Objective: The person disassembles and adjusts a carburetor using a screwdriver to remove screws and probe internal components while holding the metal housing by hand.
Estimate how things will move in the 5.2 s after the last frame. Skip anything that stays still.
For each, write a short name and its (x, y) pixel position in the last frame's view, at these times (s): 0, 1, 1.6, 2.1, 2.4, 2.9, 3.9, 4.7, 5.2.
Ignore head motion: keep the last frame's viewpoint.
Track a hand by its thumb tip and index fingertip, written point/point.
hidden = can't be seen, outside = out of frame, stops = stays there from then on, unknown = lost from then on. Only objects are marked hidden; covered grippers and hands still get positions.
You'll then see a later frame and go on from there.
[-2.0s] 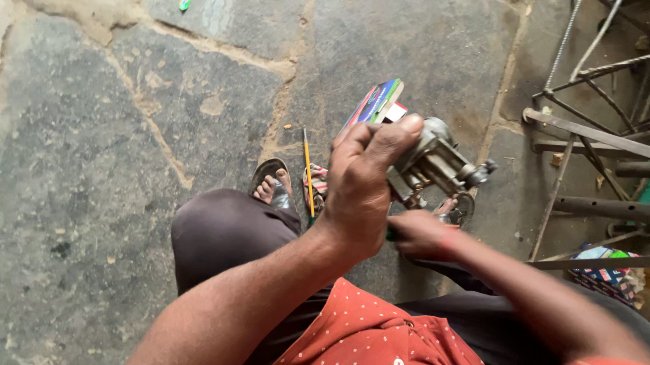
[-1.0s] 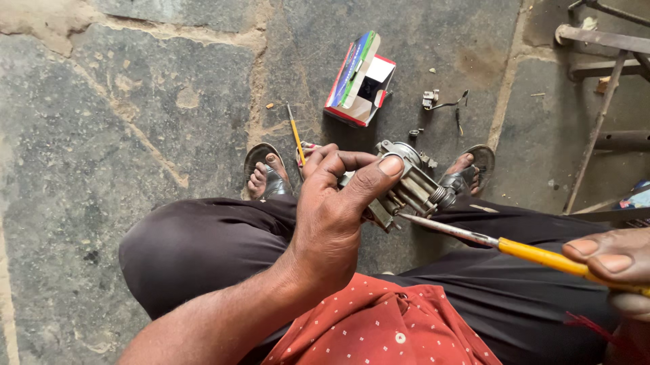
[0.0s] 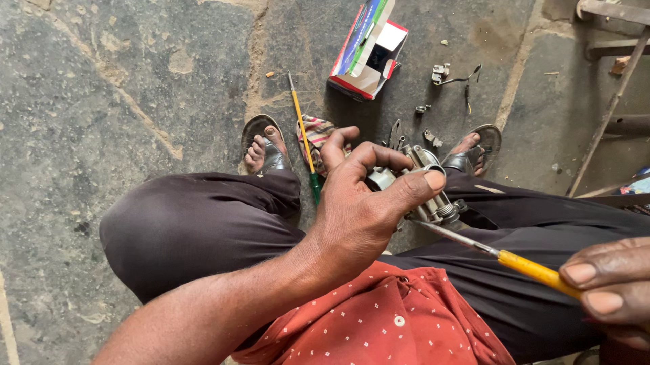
large yellow screwdriver with green handle: (554, 279) (551, 279) (554, 255) (569, 261) (571, 272) (570, 268) (556, 258) (575, 273) (552, 284)
left hand: (433, 183)/(410, 174) (419, 157)/(404, 162) (419, 169)/(398, 158) (419, 170)/(402, 161) (419, 167)/(401, 158) (416, 165)/(400, 157) (419, 169)/(401, 164) (418, 165)/(404, 160) (414, 163)/(400, 160)
right hand: (542, 280)/(577, 266) (525, 284)/(573, 267) (523, 253)/(537, 224) (549, 251)/(559, 234) (558, 280)/(594, 270) (552, 279)/(588, 267) (510, 268)/(553, 237) (553, 277)/(584, 271) (540, 294)/(568, 283)

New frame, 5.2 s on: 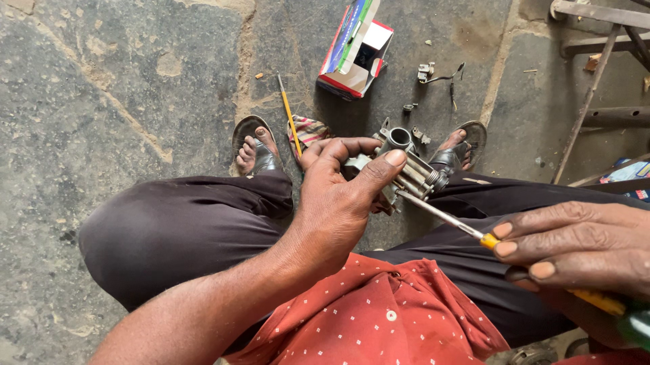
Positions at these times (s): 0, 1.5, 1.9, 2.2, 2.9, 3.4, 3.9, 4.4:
metal carburetor: (396, 169) (396, 170) (397, 174) (395, 171) (357, 154) (296, 136) (306, 127) (312, 127)
large yellow screwdriver with green handle: (533, 267) (549, 238) (543, 224) (545, 223) (517, 208) (442, 213) (417, 227) (412, 227)
left hand: (398, 156)/(384, 154) (394, 156)/(385, 153) (376, 139)/(386, 162) (374, 137)/(386, 160) (388, 151)/(357, 147) (338, 147)/(301, 134) (343, 148)/(296, 126) (344, 149)/(300, 135)
right hand: (523, 277)/(547, 265) (644, 216)/(621, 160) (640, 217)/(607, 190) outside/(638, 217) (626, 241)/(611, 224) (493, 260)/(499, 236) (474, 284)/(493, 244) (474, 264)/(478, 242)

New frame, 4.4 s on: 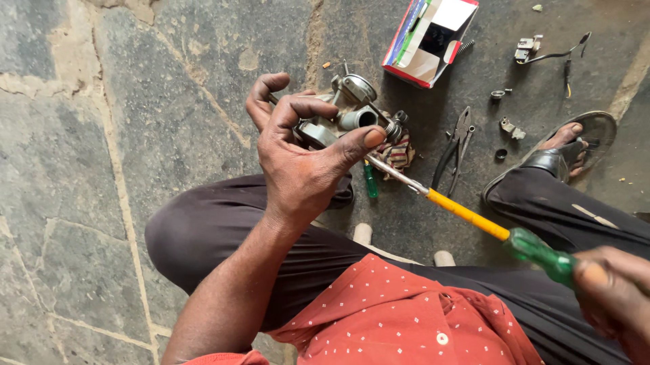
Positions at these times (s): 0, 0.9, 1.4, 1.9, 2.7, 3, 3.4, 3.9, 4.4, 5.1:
large yellow screwdriver with green handle: (487, 226) (476, 214) (476, 222) (487, 217) (482, 227) (471, 223) (473, 214) (469, 200) (474, 207) (456, 220)
left hand: (375, 142)/(333, 126) (363, 128)/(320, 117) (384, 134)/(337, 120) (384, 137)/(341, 121) (386, 135)/(340, 119) (383, 137)/(334, 121) (392, 143)/(346, 123) (387, 137)/(334, 115) (384, 138)/(335, 114) (363, 136)/(322, 116)
right hand: (567, 287)/(582, 261) (547, 241)/(532, 245) (530, 241)/(519, 247) (525, 256)/(537, 225) (514, 266)/(517, 240) (526, 259)/(507, 239) (498, 246)/(517, 216) (510, 209)/(496, 213) (501, 241)/(517, 208) (489, 266)/(497, 230)

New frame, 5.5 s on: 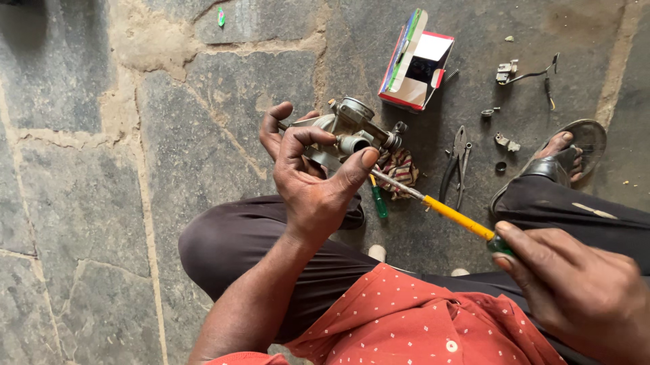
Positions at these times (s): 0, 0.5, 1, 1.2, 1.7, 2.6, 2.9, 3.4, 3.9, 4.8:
metal carburetor: (341, 137) (342, 140) (347, 149) (348, 148) (345, 145) (342, 144) (343, 142) (340, 140) (346, 143) (337, 142)
large yellow screwdriver with green handle: (472, 226) (470, 231) (469, 237) (468, 238) (473, 227) (467, 224) (468, 227) (470, 224) (473, 224) (524, 206)
left hand: (369, 158)/(331, 143) (366, 156)/(332, 142) (377, 164)/(341, 156) (375, 167)/(340, 152) (370, 157)/(335, 147) (363, 156)/(330, 147) (368, 157)/(332, 151) (359, 152)/(324, 147) (368, 159)/(333, 154) (298, 127)/(316, 122)
right hand: (501, 263)/(505, 224) (519, 284)/(518, 242) (500, 271)/(497, 234) (518, 247)/(500, 253) (511, 264)/(515, 236) (519, 272)/(518, 239) (506, 267)/(498, 236) (529, 277)/(531, 225) (505, 256)/(518, 227) (578, 259)/(579, 247)

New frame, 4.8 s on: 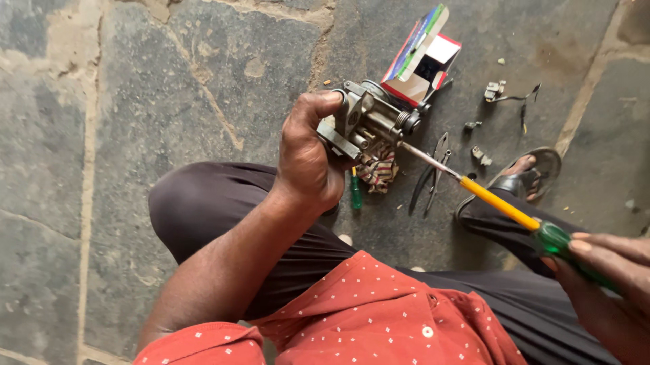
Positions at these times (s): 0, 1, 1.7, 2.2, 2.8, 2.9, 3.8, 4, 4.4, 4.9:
metal carburetor: (362, 120) (370, 118) (371, 118) (368, 114) (367, 113) (366, 113) (365, 115) (366, 113) (375, 114) (374, 110)
large yellow screwdriver with green handle: (517, 215) (522, 223) (524, 217) (513, 229) (511, 217) (510, 218) (496, 218) (480, 223) (468, 226) (482, 212)
left hand: (326, 94)/(343, 93) (337, 93)/(347, 91) (340, 91)/(346, 91) (353, 104)/(344, 90) (378, 118)/(347, 95) (378, 119)/(347, 96) (395, 129)/(356, 97) (399, 127)/(357, 98) (401, 138)/(360, 108) (396, 129)/(354, 98)
right hand: (553, 268)/(564, 257) (576, 292)/(569, 276) (575, 292)/(561, 275) (561, 270)/(589, 243) (562, 257)/(581, 243) (560, 255)/(579, 242) (540, 258)/(559, 245) (519, 272)/(534, 251) (503, 258)/(487, 228) (515, 251)/(524, 203)

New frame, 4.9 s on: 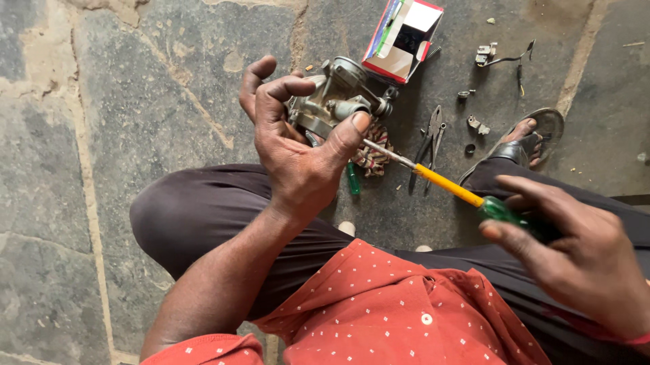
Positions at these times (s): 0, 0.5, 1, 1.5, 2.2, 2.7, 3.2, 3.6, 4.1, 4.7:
metal carburetor: (335, 102) (341, 100) (346, 94) (339, 96) (349, 95) (366, 98) (379, 101) (385, 91) (403, 98) (209, 133)
large yellow screwdriver with green handle: (464, 195) (455, 205) (454, 217) (452, 230) (458, 207) (450, 209) (458, 224) (471, 260) (456, 313) (423, 242)
left hand: (359, 120)/(313, 93) (363, 124)/(319, 96) (355, 134)/(312, 97) (331, 136)/(287, 93) (372, 136)/(305, 102) (393, 136)/(334, 99) (410, 143)/(343, 84) (399, 142)/(330, 31) (337, 199)/outside (218, 263)/(123, 40)
right hand: (500, 232)/(506, 180) (496, 211)/(488, 234) (499, 223)/(467, 233) (485, 272)/(466, 258) (475, 240)/(478, 210) (462, 211)/(443, 228) (444, 218)/(431, 224) (471, 221)/(431, 237) (493, 261)/(429, 279) (423, 209)/(415, 210)

